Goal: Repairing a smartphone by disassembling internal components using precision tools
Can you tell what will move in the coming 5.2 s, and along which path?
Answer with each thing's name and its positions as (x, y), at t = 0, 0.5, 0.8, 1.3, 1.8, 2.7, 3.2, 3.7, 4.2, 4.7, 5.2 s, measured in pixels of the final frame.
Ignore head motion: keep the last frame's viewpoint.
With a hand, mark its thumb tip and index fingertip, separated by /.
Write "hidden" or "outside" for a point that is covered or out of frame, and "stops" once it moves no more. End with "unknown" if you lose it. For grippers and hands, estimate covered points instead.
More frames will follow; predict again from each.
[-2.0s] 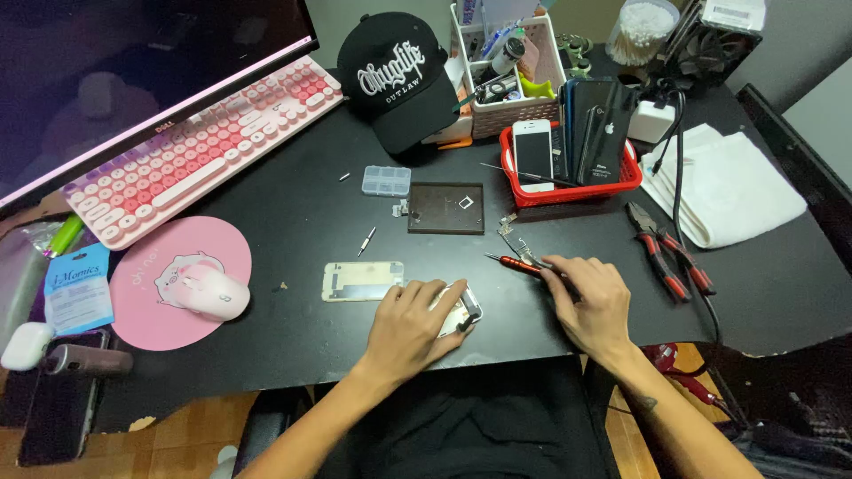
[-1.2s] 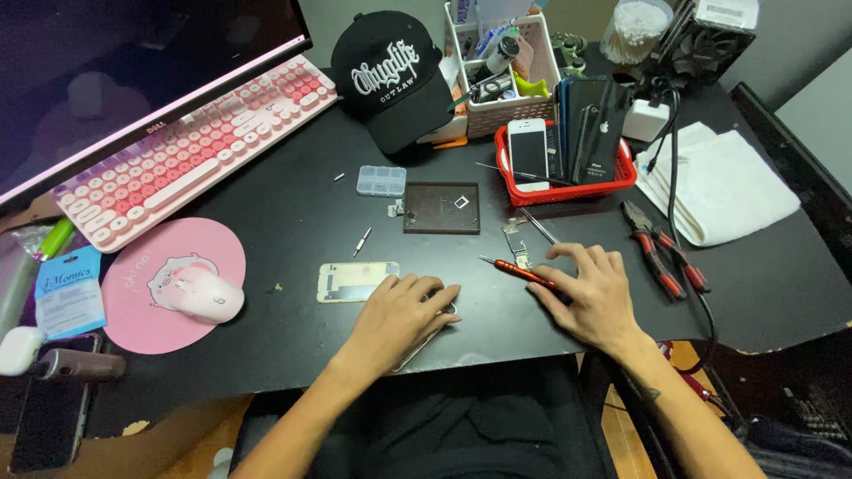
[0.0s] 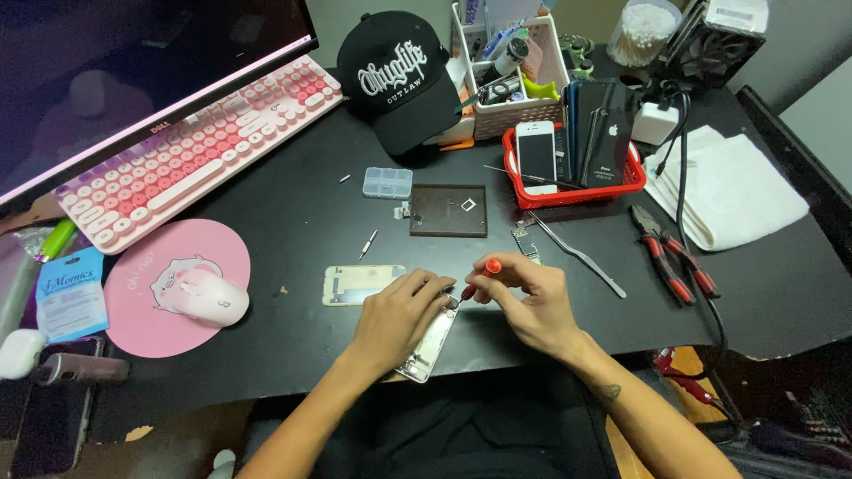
red precision screwdriver: (482, 277) (476, 280) (474, 279) (473, 280) (472, 282) (461, 287) (458, 285) (460, 281) stops
right hand: (474, 280)/(472, 268) (470, 281)/(467, 274) (468, 282)/(465, 275) (466, 282)/(463, 276) (463, 283)/(465, 271) (462, 299)/(455, 267) (450, 302)/(448, 269) (457, 297)/(448, 259) (456, 303)/(446, 266) (454, 304)/(447, 265) (458, 297)/(447, 270)

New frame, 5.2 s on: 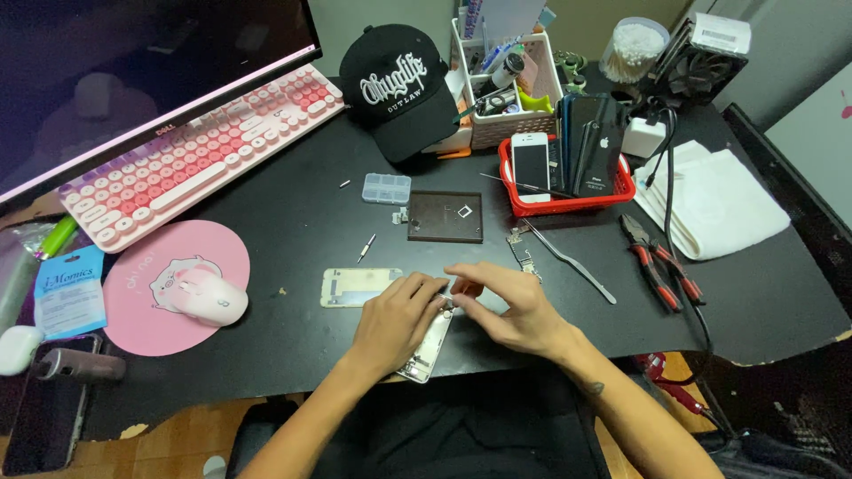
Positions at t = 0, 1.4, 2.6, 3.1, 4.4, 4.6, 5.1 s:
red precision screwdriver: (461, 285) (454, 299) (454, 302) (480, 281) (497, 278) stops
metal tweezers: (570, 259) (570, 259) (570, 259) (570, 259) (568, 254) (546, 304) (510, 312)
left hand: (443, 301)/(446, 288) (442, 300)/(436, 293) (441, 302)/(434, 301) (442, 302)/(444, 288) stops
right hand: (454, 298)/(443, 271) (452, 313)/(421, 280) (459, 313)/(449, 301) (481, 279)/(484, 279) (572, 265)/(564, 253) (535, 309)/(527, 302) (523, 309)/(523, 313)

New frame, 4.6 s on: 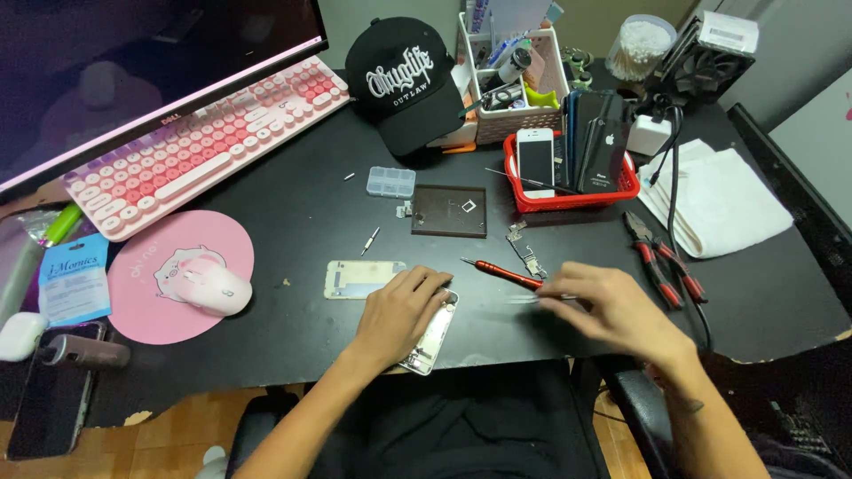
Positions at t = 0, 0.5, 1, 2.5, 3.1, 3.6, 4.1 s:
opened smartphone chassis: (429, 331) (428, 331) (428, 332) (429, 330) (429, 329) (427, 331) (428, 314)
metal tweezers: (552, 298) (516, 306) (513, 306) (549, 276) (513, 234) (544, 231) (570, 243)
white phone back cover: (365, 279) (365, 279) (365, 279) (365, 279) (365, 279) (365, 279) (370, 298)
left hand: (446, 295)/(448, 281) (447, 295)/(449, 282) (447, 295)/(449, 282) (447, 295)/(449, 280) (447, 295)/(450, 280) (457, 309)/(450, 271) (447, 333)/(425, 275)
right hand: (540, 304)/(532, 297) (528, 304)/(527, 307) (528, 302)/(528, 309) (537, 269)/(532, 269) (521, 233)/(519, 233) (552, 234)/(552, 232) (512, 275)/(511, 266)

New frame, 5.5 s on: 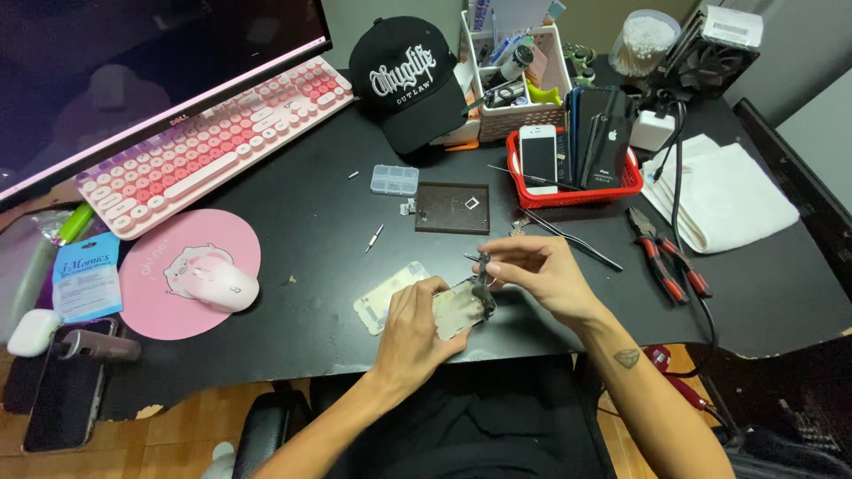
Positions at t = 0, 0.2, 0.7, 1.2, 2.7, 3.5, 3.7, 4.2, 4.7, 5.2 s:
small black speaker module: (482, 285) (475, 286) (472, 323) (484, 388) (510, 394) (540, 389) (545, 394) (535, 381) (534, 403) (530, 405)
left hand: (463, 330)/(443, 290) (466, 334)/(451, 291) (463, 358)/(442, 317) (465, 396)/(450, 373) (479, 382)/(484, 383) (527, 406)/(509, 365) (518, 406)/(462, 322) (505, 386)/(477, 325) (504, 402)/(477, 344) (519, 413)/(501, 381)
right hand: (487, 269)/(478, 253) (487, 280)/(481, 259) (488, 331)/(494, 303) (490, 404)/(515, 376) (537, 406)/(544, 399) (565, 392)/(573, 390) (572, 408)/(575, 396) (551, 386)/(568, 384) (552, 410)/(578, 411) (542, 422)/(564, 414)

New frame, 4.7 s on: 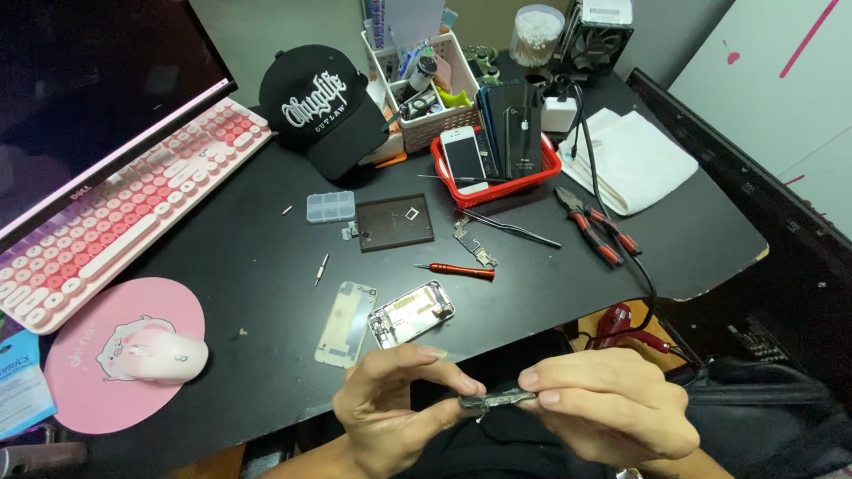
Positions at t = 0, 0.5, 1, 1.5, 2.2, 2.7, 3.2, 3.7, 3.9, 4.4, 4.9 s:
opened smartphone chassis: (410, 315) (410, 315) (410, 315) (412, 312) (415, 313) (412, 313) (413, 311) (402, 296) stops
metal tweezers: (511, 228) (511, 228) (511, 228) (511, 228) (511, 228) (511, 228) (508, 231) (499, 308) (500, 301) stops
small black speaker module: (497, 398) (492, 400) (491, 394) (489, 309) (488, 295) stops
left hand: (472, 403)/(433, 354) (486, 411)/(462, 385) (480, 401)/(455, 377) (427, 314)/(443, 298) (446, 309)/(439, 305) (426, 340)/(440, 329) (424, 336)/(419, 302) (418, 320)/(405, 285) stops
right hand: (518, 398)/(539, 393) (511, 412)/(528, 399) (512, 419)/(526, 395) (512, 309)/(515, 300) (502, 283)/(489, 279) (498, 295)/(501, 292) (519, 240)/(521, 239) (509, 306)/(500, 305) (511, 300)/(505, 296) (505, 301)/(495, 297) (505, 298)/(494, 295)

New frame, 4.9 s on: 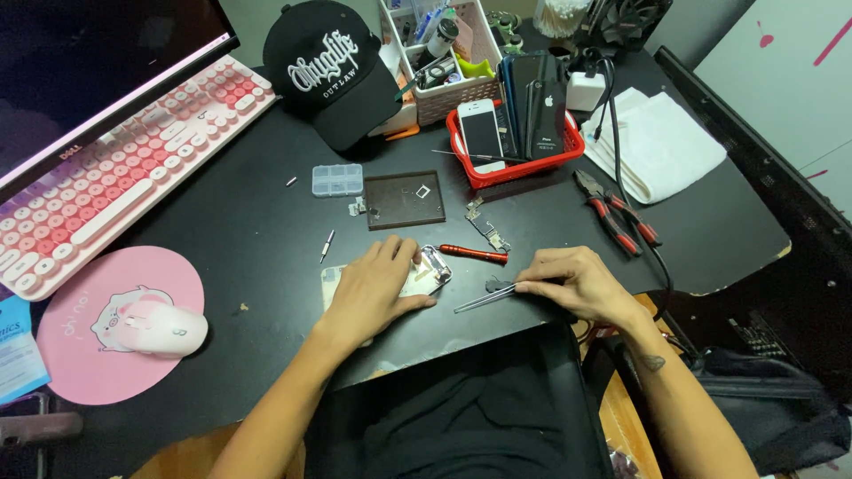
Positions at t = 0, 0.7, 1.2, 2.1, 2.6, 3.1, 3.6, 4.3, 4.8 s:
opened smartphone chassis: (409, 277) (409, 277) (411, 277) (423, 281) (449, 290) (456, 312) (457, 360) stops
metal tweezers: (510, 290) (475, 204) (452, 198) (529, 206) (543, 213) stops
left hand: (429, 304)/(413, 264) (430, 305)/(400, 287) (429, 304)/(397, 292) (435, 308)/(417, 279) (459, 309)/(428, 294) (467, 330)/(431, 320) (470, 387)/(420, 386) (471, 389)/(421, 389) (468, 387)/(421, 374)
right hand: (518, 285)/(507, 282) (488, 207)/(487, 205) (457, 198)/(461, 199) (535, 210)/(535, 210) (510, 246)/(501, 246) (496, 320)/(486, 307) (506, 367)/(482, 347) (508, 377)/(483, 356) (507, 368)/(489, 365)

